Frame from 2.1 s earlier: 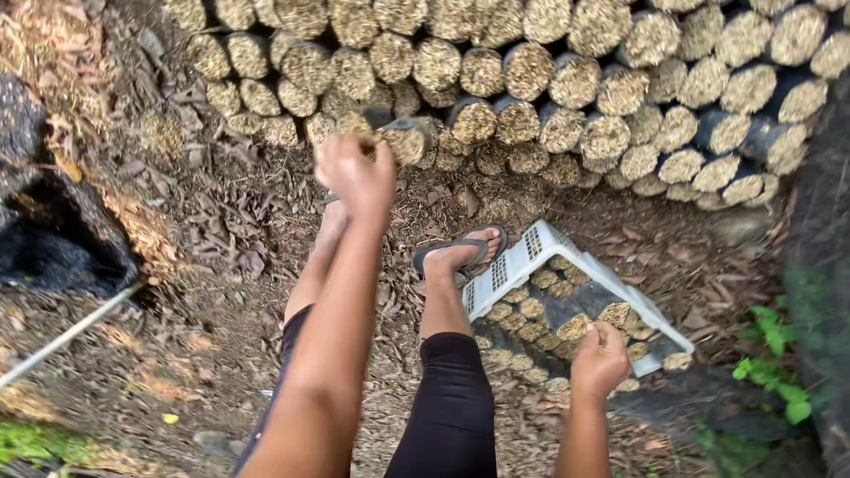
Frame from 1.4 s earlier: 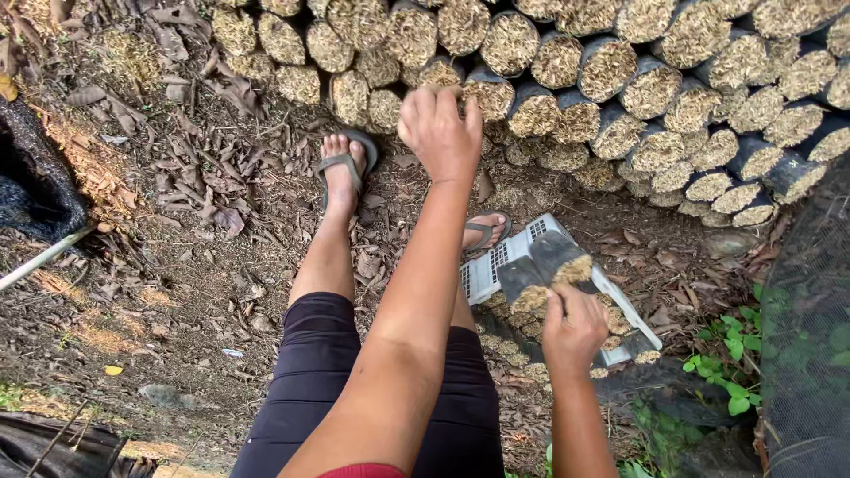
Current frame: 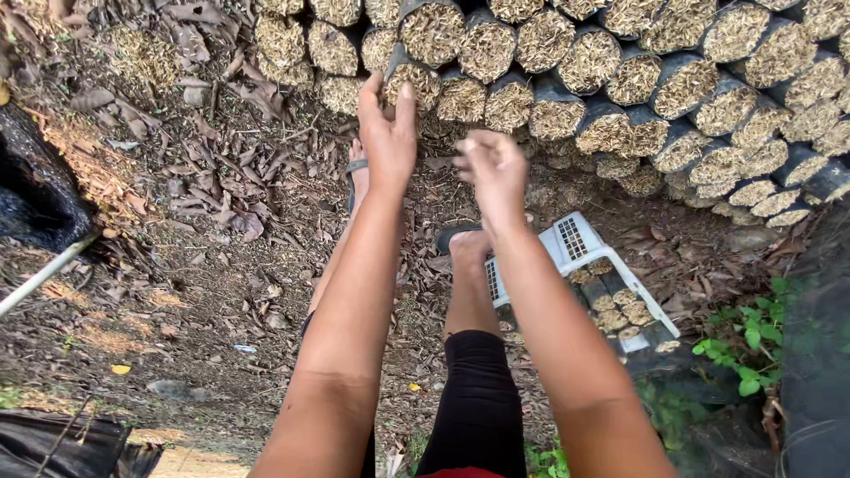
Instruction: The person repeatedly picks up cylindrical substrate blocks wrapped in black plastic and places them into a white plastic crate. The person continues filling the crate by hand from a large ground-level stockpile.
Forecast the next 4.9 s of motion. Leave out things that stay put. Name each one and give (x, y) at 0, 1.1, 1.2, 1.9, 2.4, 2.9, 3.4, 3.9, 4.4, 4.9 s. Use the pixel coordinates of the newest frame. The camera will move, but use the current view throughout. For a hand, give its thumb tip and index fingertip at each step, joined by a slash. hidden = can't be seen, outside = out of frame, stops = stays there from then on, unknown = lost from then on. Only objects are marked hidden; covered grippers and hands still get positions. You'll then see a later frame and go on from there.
black-wrapped substrate block: hidden (469, 331) (469, 331) (471, 334) (473, 352) (447, 383) (451, 382) (470, 382) (552, 389) (664, 309)
black-wrapped substrate block: hidden (491, 348) (491, 348) (487, 337) (487, 356) (459, 389) (464, 387) (483, 388) (574, 387) (691, 274)
black-wrapped substrate block: hidden (493, 342) (493, 342) (493, 342) (493, 342) (494, 341) (485, 328) (490, 333) (516, 320) (533, 292)
left hand: (406, 85)/(380, 69) (469, 352)/(458, 347) (473, 350)/(468, 343) (470, 331)/(474, 328) (475, 334)/(474, 335) (491, 348)/(494, 348) (482, 344)/(481, 341) (484, 344)/(490, 338) (506, 336)/(504, 330) (518, 313)/(526, 306)
right hand: (469, 136)/(472, 130) (476, 363)/(475, 360) (483, 354)/(482, 352) (477, 340)/(481, 346) (478, 365)/(478, 370) (452, 397)/(452, 401) (457, 397)/(459, 401) (474, 395)/(474, 399) (560, 395)/(561, 399) (683, 299)/(680, 305)

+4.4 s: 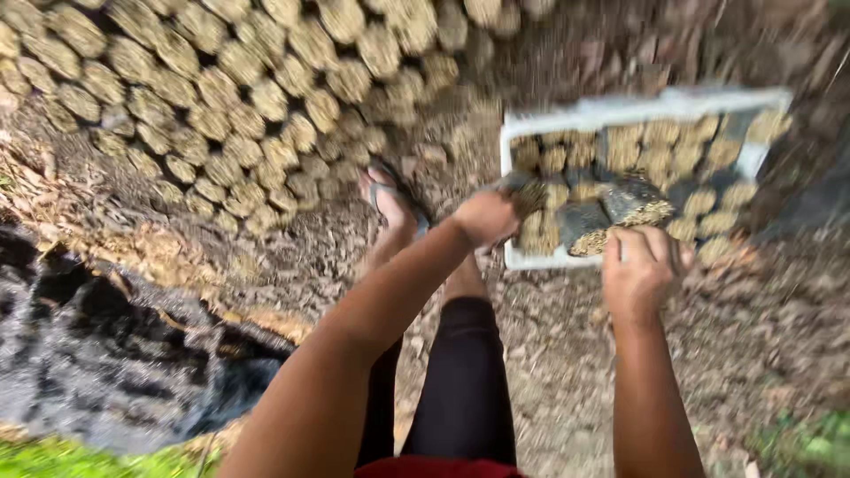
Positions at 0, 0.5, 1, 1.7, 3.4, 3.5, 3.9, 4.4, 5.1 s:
black-wrapped substrate block: (584, 228) outside outside outside hidden hidden hidden hidden hidden
black-wrapped substrate block: (637, 203) outside outside outside stops
black-wrapped substrate block: (522, 194) (438, 142) (443, 118) (454, 23) hidden hidden hidden hidden hidden
black-wrapped substrate block: hidden (422, 188) (431, 159) (444, 75) hidden hidden hidden hidden hidden
left hand: (502, 216)/(499, 213) (413, 172)/(416, 158) (422, 151)/(423, 141) (429, 64)/(430, 40) outside outside outside outside outside
right hand: (612, 229)/(617, 233) outside outside outside outside outside outside outside outside

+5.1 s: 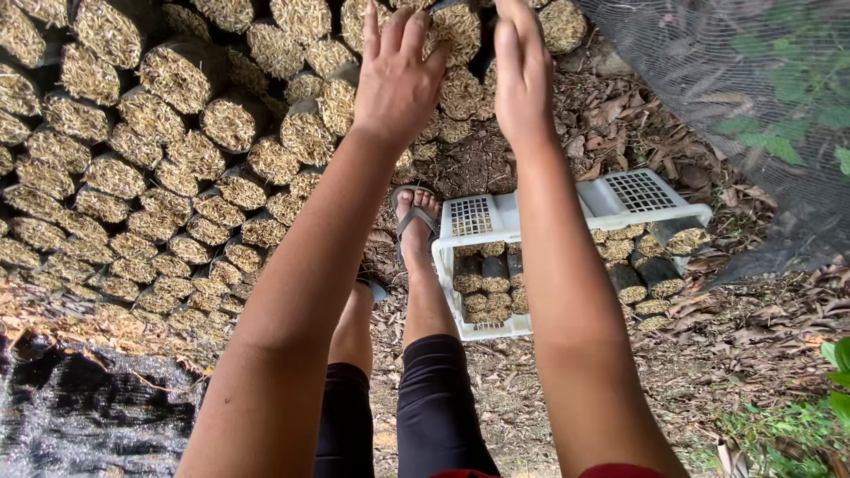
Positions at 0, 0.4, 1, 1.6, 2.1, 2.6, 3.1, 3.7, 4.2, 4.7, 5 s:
black-wrapped substrate block: hidden hidden hidden (477, 302) (477, 310) (497, 369) (555, 220) (333, 144) (283, 125) stops
black-wrapped substrate block: hidden hidden hidden (500, 299) (501, 304) (529, 342) (593, 151) (306, 56) (325, 75) (338, 93) (348, 89)
left hand: (437, 73)/(446, 49) (462, 131)/(467, 111) (440, 339)/(463, 336) (459, 327)/(459, 322) (469, 320)/(470, 313) (425, 353)/(427, 341) (416, 280)/(417, 268) (290, 209)/(281, 199) (264, 182)/(242, 168) (292, 141)/(251, 122) (294, 149)/(247, 132)
right hand: (502, 27)/outside outside/(332, 424) outside (479, 315)/(491, 316) (489, 310)/(491, 315) (516, 354)/(521, 355) (598, 202)/(598, 214) (342, 88)/(341, 97) (316, 108)/(322, 119) (327, 95)/(340, 89) (352, 90)/(363, 74)

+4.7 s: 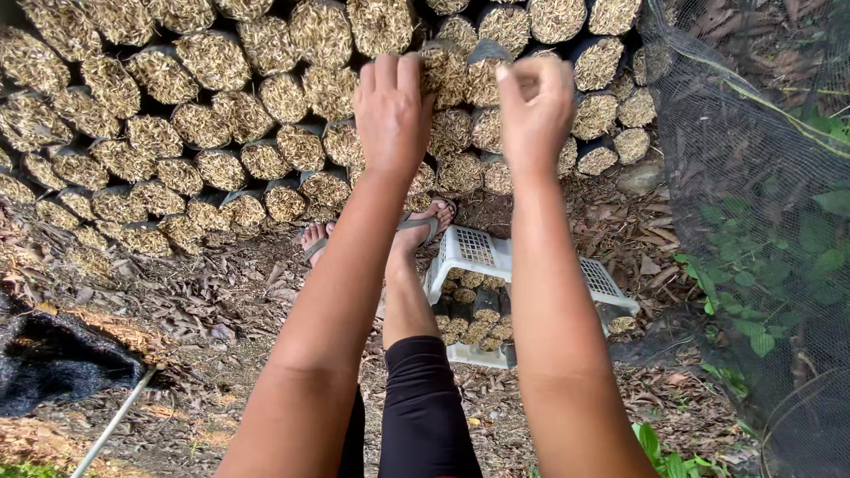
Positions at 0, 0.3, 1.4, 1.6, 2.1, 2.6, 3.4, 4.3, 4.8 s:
black-wrapped substrate block: hidden hidden hidden hidden hidden (572, 433) (572, 433) (572, 433) (542, 402)
black-wrapped substrate block: hidden hidden hidden hidden hidden (568, 443) (568, 443) (568, 443) (549, 429)
left hand: (426, 95)/(412, 59) (432, 103)/(414, 66) (307, 332)/(299, 320) (313, 333)/(308, 319) (308, 374)/(309, 357) (318, 382)/(320, 367) (456, 359)/(462, 340) (450, 347)/(454, 344) (446, 344)/(445, 345)
right hand: (494, 73)/(508, 73) (507, 79)/(518, 71) (752, 92)/(800, 86) (705, 117)/(781, 91) (448, 362)/(450, 357) (464, 399)/(462, 397) (468, 352)/(465, 361) (497, 370)/(497, 365) (506, 363)/(501, 366)

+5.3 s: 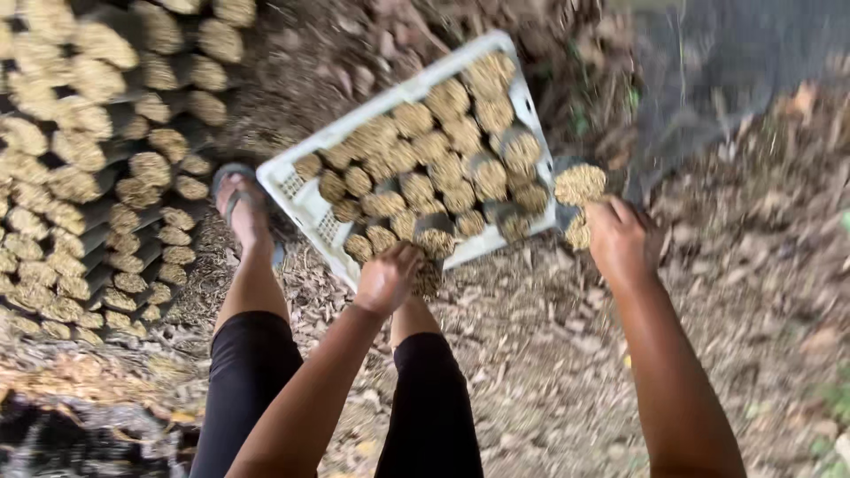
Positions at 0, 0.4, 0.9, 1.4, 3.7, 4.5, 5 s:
black-wrapped substrate block: (579, 183) outside outside outside outside hidden hidden
black-wrapped substrate block: (576, 228) outside outside outside hidden outside hidden
black-wrapped substrate block: (433, 236) (365, 177) (312, 126) (300, 96) (319, 87) (326, 103) (325, 108)
black-wrapped substrate block: (425, 276) (396, 232) (366, 204) (352, 186) (368, 171) (375, 192) (374, 196)
left hand: (415, 258)/(417, 252) (386, 221)/(386, 208) (348, 190)/(353, 172) (343, 169)/(342, 152) (361, 152)/(357, 141) (362, 180)/(362, 166) (364, 180)/(362, 168)
right hand: (589, 205)/(585, 202) outside outside outside unknown

